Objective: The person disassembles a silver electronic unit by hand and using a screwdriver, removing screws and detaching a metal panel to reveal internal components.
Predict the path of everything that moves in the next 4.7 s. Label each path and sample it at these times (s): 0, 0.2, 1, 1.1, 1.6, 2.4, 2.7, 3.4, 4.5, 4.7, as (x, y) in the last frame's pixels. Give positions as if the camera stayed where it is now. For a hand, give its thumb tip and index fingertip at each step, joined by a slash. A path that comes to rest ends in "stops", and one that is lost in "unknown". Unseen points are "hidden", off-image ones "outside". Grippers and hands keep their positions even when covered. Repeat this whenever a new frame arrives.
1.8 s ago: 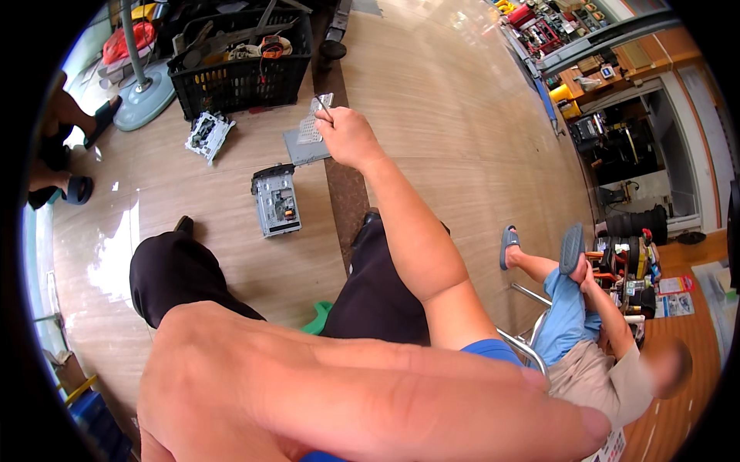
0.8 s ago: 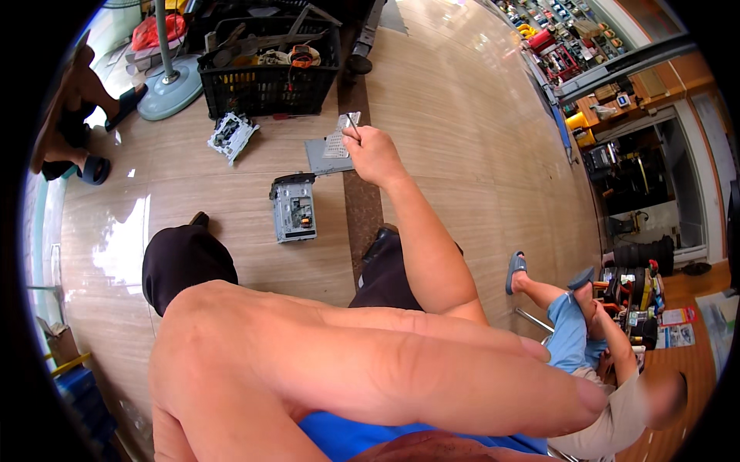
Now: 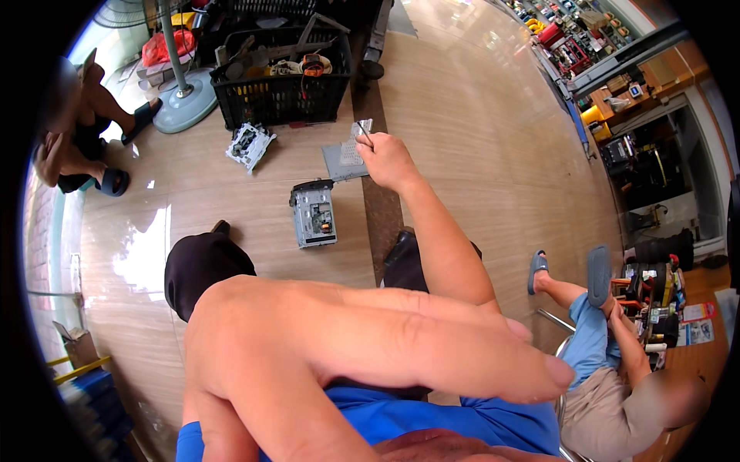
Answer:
small perforated metal plate: (355, 142) (355, 145) (341, 148) (338, 147) (338, 155) (334, 181) (336, 181) (339, 169) (328, 137) (327, 132)
green-handled screwdriver: (369, 139) (368, 142) (375, 137) (376, 136) (381, 133) (375, 146) (376, 146) (384, 140) (377, 149) (370, 150)
left hand: outside/(435, 433) (348, 449)/(398, 402) (334, 162)/(337, 133) (331, 160)/(333, 137) (332, 160)/(331, 159) (311, 138)/(327, 183) (313, 138)/(329, 182) (313, 136)/(329, 170) (323, 142)/(328, 150) (322, 137)/(327, 148)
right hand: (358, 146)/(360, 141) (359, 147)/(361, 144) (352, 129)/(343, 138) (352, 128)/(344, 139) (353, 140)/(347, 145) (347, 154)/(346, 160) (349, 155)/(347, 162) (356, 143)/(350, 147) (358, 155)/(356, 154) (354, 163)/(353, 161)

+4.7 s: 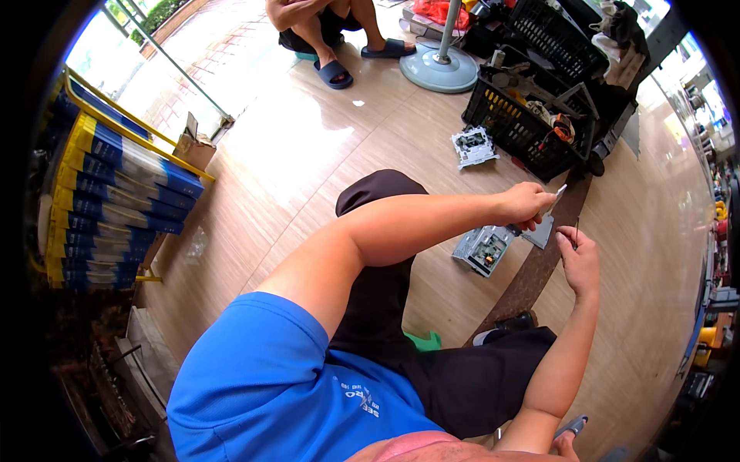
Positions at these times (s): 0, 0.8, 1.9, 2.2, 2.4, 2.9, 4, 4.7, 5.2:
small perforated metal plate: (557, 196) (540, 155) (527, 122) (535, 140) (532, 134) (539, 135) (536, 135) (549, 151) (548, 178)
left hand: (554, 197)/(547, 207) (536, 148)/(537, 162) (519, 112)/(523, 127) (530, 137)/(529, 147) (528, 131)/(527, 141) (532, 134)/(530, 144) (530, 134)/(529, 145) (542, 153)/(541, 161) (545, 184)/(535, 187)

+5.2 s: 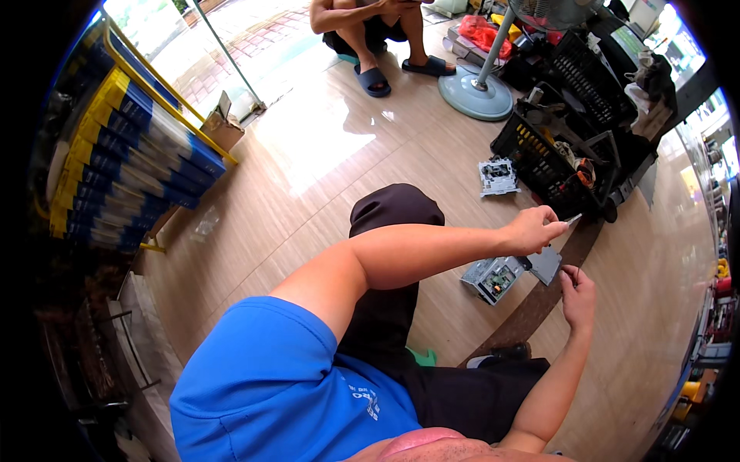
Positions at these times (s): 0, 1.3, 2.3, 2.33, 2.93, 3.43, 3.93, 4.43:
small perforated metal plate: (569, 222) (569, 255) (567, 250) (567, 251) (571, 246) (570, 242) (565, 245) (571, 240)
green-handled screwdriver: (575, 278) (598, 272) (597, 273) (597, 273) (591, 271) (586, 270) (581, 276) (587, 276)
left hand: (566, 227)/(555, 228) (567, 267)/(561, 247) (557, 274)/(562, 243) (557, 274)/(562, 244) (560, 268)/(562, 239) (560, 268)/(562, 241) stops
right hand: (563, 274)/(563, 271) (586, 262)/(576, 268) (583, 263)/(575, 269) (583, 262)/(575, 269) (579, 261)/(570, 269) (571, 262)/(563, 270) stops

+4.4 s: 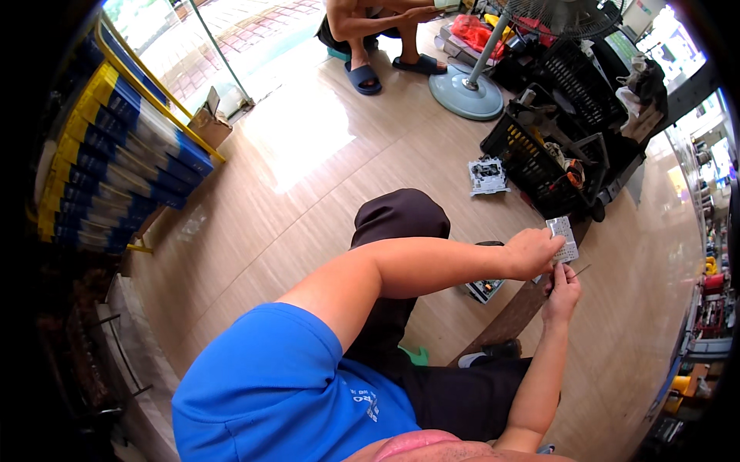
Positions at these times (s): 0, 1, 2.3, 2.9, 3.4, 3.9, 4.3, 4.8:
small perforated metal plate: (562, 239) (533, 236) (500, 315) (527, 293) (536, 273) (532, 282) stops
green-handled screwdriver: (577, 274) (546, 259) hidden hidden hidden hidden (520, 290) (548, 291)
left hand: (549, 268)/(555, 245) (500, 291)/(509, 276) (537, 271)/(545, 251) (539, 255)/(539, 242) (520, 256)/(535, 242) (512, 262)/(535, 248) (515, 254)/(534, 237) (521, 264)/(536, 243)
right hand: (561, 262)/(557, 266) (547, 284)/(550, 286) (509, 324)/(509, 322) (535, 300)/(535, 300) (547, 280)/(545, 284) (532, 295)/(532, 295) (522, 291)/(523, 291) (539, 300)/(543, 294)

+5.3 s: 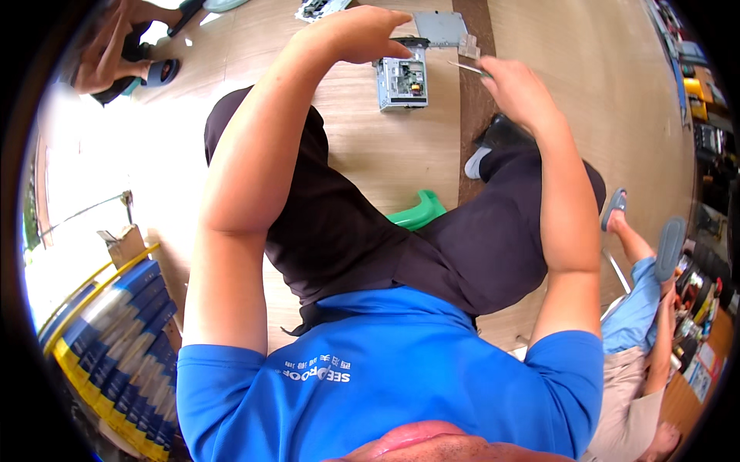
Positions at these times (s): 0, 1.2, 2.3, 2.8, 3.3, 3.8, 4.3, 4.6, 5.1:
green-handled screwdriver: (479, 72) (530, 42) (514, 37) (524, 50) (509, 45) (508, 45) (513, 44) (520, 45) (510, 49)
silver car stereo unit: (402, 76) (402, 76) (396, 73) (396, 74) (396, 74) (397, 75) (411, 81) (394, 101) (395, 97)
left hand: (408, 57)/(406, 26) (367, 113)/(366, 107) (388, 110)/(381, 104) (367, 86)/(366, 90) (376, 111)/(380, 103) (390, 108)/(388, 102) (400, 95)/(396, 87) (399, 106)/(400, 98) (424, 97)/(416, 90)
right hand: (482, 80)/(479, 64) (539, 54)/(532, 45) (522, 45)/(516, 33) (522, 53)/(514, 39) (514, 53)/(509, 40) (517, 53)/(510, 39) (520, 51)/(512, 38) (525, 53)/(517, 41) (524, 61)/(516, 53)

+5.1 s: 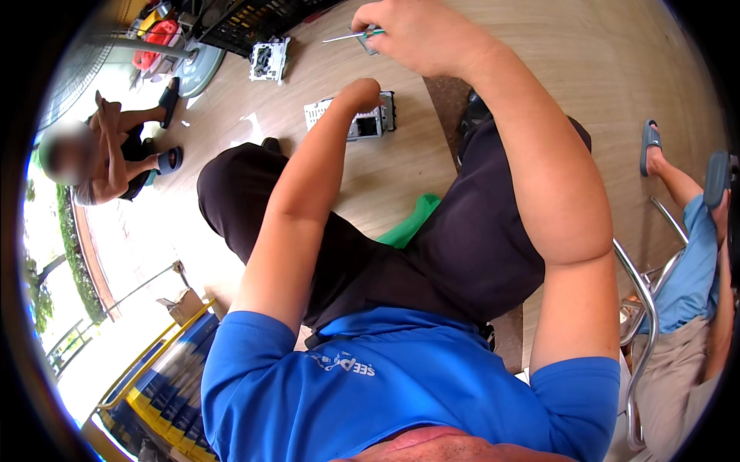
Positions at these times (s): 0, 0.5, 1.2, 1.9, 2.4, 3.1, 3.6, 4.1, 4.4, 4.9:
green-handled screwdriver: (363, 33) (362, 29) (355, 40) (354, 48) (365, 93) (369, 97) (383, 81) (372, 92) stops
left hand: (384, 103)/(375, 99) (365, 82)/(360, 78) (360, 86)/(354, 85) (280, 57)/(277, 39) (290, 104)/(284, 92) (290, 111)/(284, 101) (297, 101)/(291, 92) (304, 99)/(297, 88) unknown
right hand: (383, 35)/(377, 31) (369, 32)/(372, 27) (358, 43)/(359, 37) (353, 54)/(347, 46) (371, 93)/(367, 89) (374, 100)/(370, 94) (387, 81)/(388, 76) (377, 92)/(373, 85) stops

